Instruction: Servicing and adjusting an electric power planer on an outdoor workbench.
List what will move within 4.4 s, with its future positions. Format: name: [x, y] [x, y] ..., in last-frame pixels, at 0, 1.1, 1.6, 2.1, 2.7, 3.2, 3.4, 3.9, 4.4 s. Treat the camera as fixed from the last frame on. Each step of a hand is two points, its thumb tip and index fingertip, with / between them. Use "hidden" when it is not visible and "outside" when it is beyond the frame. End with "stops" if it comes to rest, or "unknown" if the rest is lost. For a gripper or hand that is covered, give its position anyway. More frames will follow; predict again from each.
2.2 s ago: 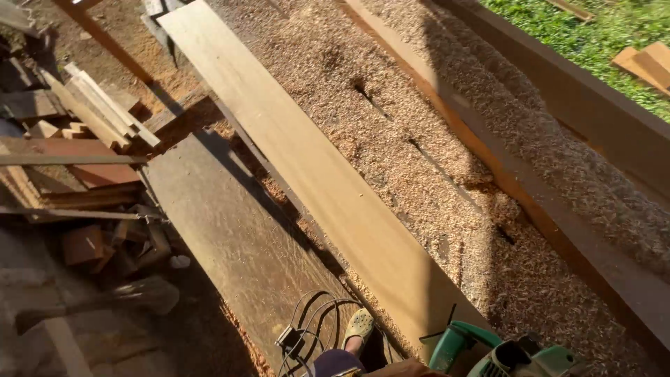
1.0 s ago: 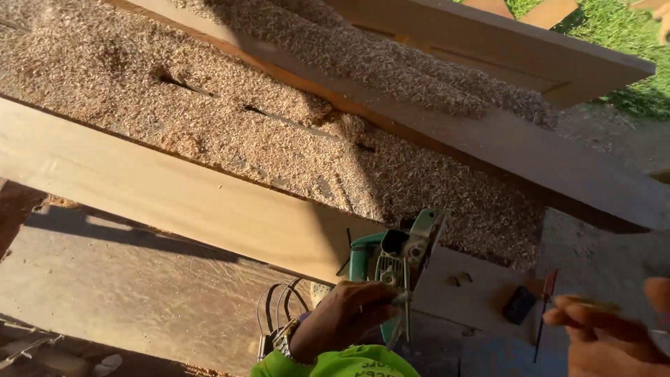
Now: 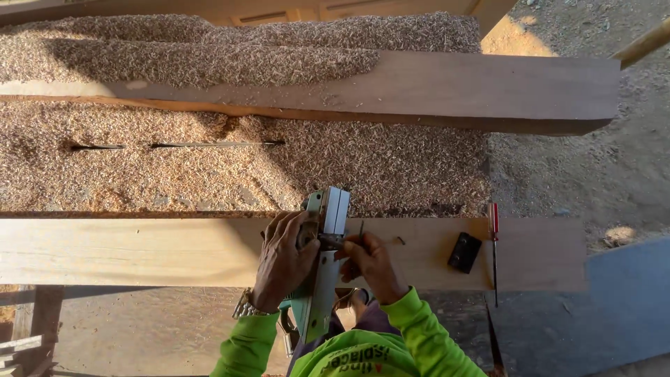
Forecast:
left hand: [316, 244]/[302, 211] [334, 205]/[309, 177] [364, 220]/[339, 176] [349, 222]/[345, 186] [339, 208]/[347, 196] [336, 246]/[347, 241] [342, 248]/[349, 241] [343, 254]/[343, 240] [345, 256]/[349, 245]
right hand: [349, 244]/[343, 243] [333, 237]/[337, 240] [336, 232]/[342, 235] [336, 235]/[340, 243] [334, 242]/[352, 217] [358, 245]/[355, 231] [361, 243]/[352, 231] [363, 246]/[345, 243] [366, 249]/[346, 242]

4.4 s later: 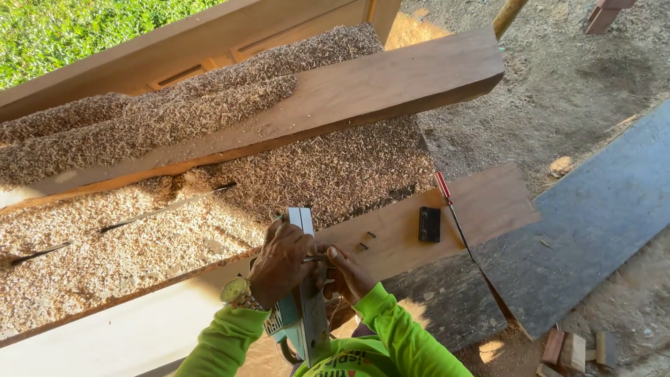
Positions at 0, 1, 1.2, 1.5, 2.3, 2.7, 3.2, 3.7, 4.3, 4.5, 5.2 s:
T-handle socket wrench: [317, 258] [321, 253] [318, 255] [325, 251] [327, 251] [323, 253] [325, 252] [326, 253] [319, 261] [325, 254] [346, 236]
left hand: [316, 262]/[316, 250] [316, 259]/[314, 249] [315, 261]/[312, 248] [318, 263]/[315, 245] [316, 259]/[317, 246] [315, 259]/[313, 247] [315, 256]/[315, 247] [314, 256]/[315, 245] [317, 261]/[316, 247] [315, 262]/[317, 247] [324, 244]/[324, 236]
right hand: [333, 249]/[315, 250] [334, 245]/[316, 245] [333, 247]/[316, 247] [336, 244]/[317, 243] [337, 247]/[319, 244] [335, 246]/[317, 244] [339, 247]/[321, 244] [337, 247]/[319, 244] [333, 247]/[318, 245] [333, 246]/[319, 244] [359, 237]/[356, 227]

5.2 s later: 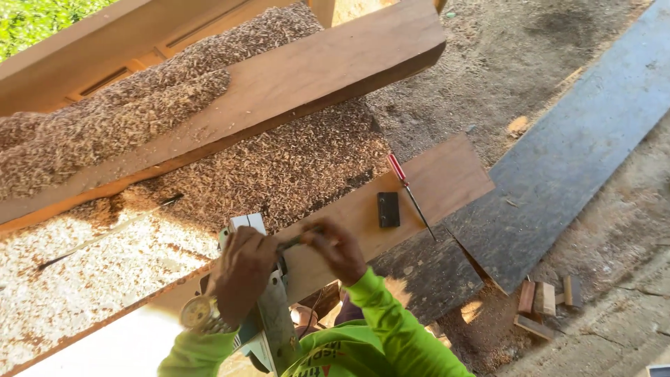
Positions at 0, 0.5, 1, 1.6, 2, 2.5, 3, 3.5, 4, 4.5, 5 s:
green electric planer: [254, 295] [241, 288] [255, 295] [253, 286] [254, 282] [252, 286] [251, 293] [252, 291] [253, 290] [252, 284] [254, 283]
T-handle socket wrench: [295, 241] [367, 237] [363, 235] [355, 234] stops
dark three-hole blade clamp plate: hidden hidden [259, 269] [259, 269] [263, 267] [266, 264] [332, 228] [440, 182] [428, 188] stops
slotted metal planer blade: hidden hidden hidden hidden hidden hidden [253, 268] [253, 268] [253, 268] [253, 268] [277, 268]
left hand: [274, 251]/[273, 243] [340, 240]/[336, 233] [236, 257]/[234, 254] [273, 310]/[242, 283] [278, 304]/[240, 274] [279, 306]/[248, 270] [236, 307]/[225, 290] [243, 307]/[231, 287] [243, 306]/[231, 288] [263, 305]/[240, 282] [277, 301]/[240, 275]
right hand: [309, 239]/[306, 229] [370, 240]/[369, 238] [364, 234]/[375, 225] [280, 280]/[272, 263] [277, 274]/[265, 254] [276, 271]/[272, 258] [339, 231]/[336, 235] [441, 187]/[442, 181] [424, 201]/[427, 190] [273, 270]/[266, 260] [267, 270]/[253, 264]

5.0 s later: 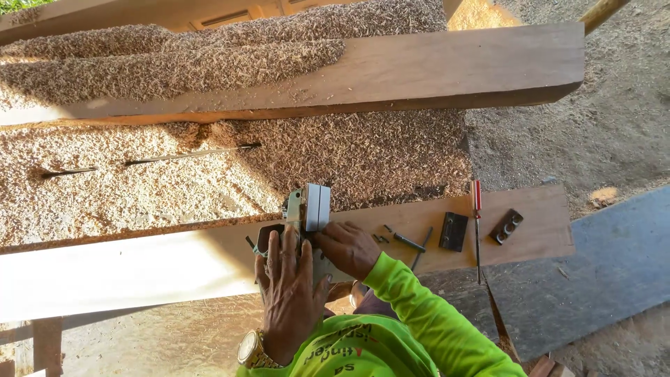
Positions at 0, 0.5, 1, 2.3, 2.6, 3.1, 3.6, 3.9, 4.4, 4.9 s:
slotted metal planer blade: [338, 248] [356, 256] [388, 287] [405, 276] [406, 278] [406, 280] [403, 299] [398, 306] [426, 220] [412, 215]
left hand: [327, 278]/[304, 242] [310, 261]/[308, 241] [369, 287]/[387, 251] [382, 277]/[382, 271] [386, 280]/[387, 274] [383, 280]/[387, 273] [386, 291]/[392, 295] [389, 292]/[394, 302] [365, 290]/[371, 279] [342, 305]/[352, 296]
right hand: [325, 246]/[316, 236] [367, 259]/[362, 257] [407, 289]/[401, 293] [426, 291]/[420, 280] [427, 288]/[423, 278] [424, 287]/[422, 277] [419, 292]/[413, 284] [408, 299]/[403, 294] [430, 234]/[430, 227] [408, 238]/[410, 225]

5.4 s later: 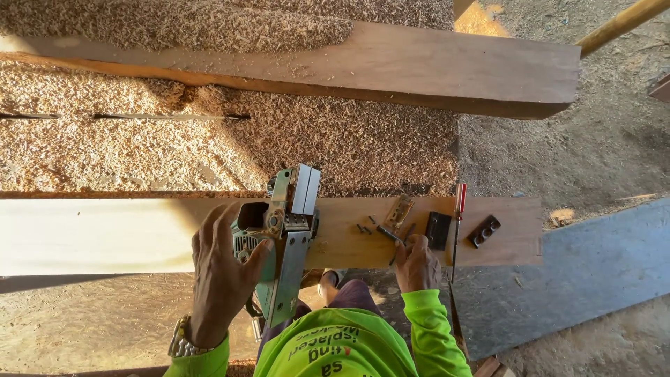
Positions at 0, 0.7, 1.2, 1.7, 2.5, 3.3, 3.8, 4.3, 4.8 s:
green electric planer: [282, 241] [273, 245] [260, 256] [205, 245] [186, 242] [218, 239] [224, 241] stops
T-handle socket wrench: [393, 237] [392, 241] [362, 235] [327, 229] [187, 193] [280, 236] [266, 230] [267, 226] [267, 220]
left hand: [266, 243]/[241, 210] [259, 256]/[219, 217] [157, 275]/[206, 223] [65, 286]/[131, 227] [78, 268]/[109, 231] [185, 250]/[159, 216] [201, 236]/[159, 195] [220, 222]/[194, 178] [227, 217]/[198, 171]

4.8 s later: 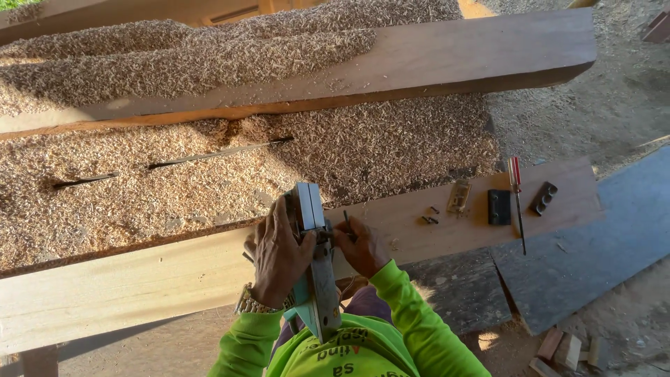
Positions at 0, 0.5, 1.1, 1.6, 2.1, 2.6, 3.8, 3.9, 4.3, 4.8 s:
left hand: [315, 232]/[280, 194] [358, 211]/[310, 164] [336, 210]/[316, 185] [321, 198]/[314, 174] [335, 232]/[342, 227] [336, 229]/[336, 231] [336, 236]/[340, 225] [337, 233]/[338, 227] [336, 238]/[339, 230] [334, 239]/[339, 230]
right hand: [336, 233]/[337, 230] [330, 230]/[336, 231] [329, 226]/[333, 224] [332, 231]/[344, 214] [358, 235]/[352, 214] [359, 226]/[342, 227] [363, 226]/[340, 230] [361, 227]/[339, 232] [364, 229]/[340, 228] [366, 228]/[342, 222]

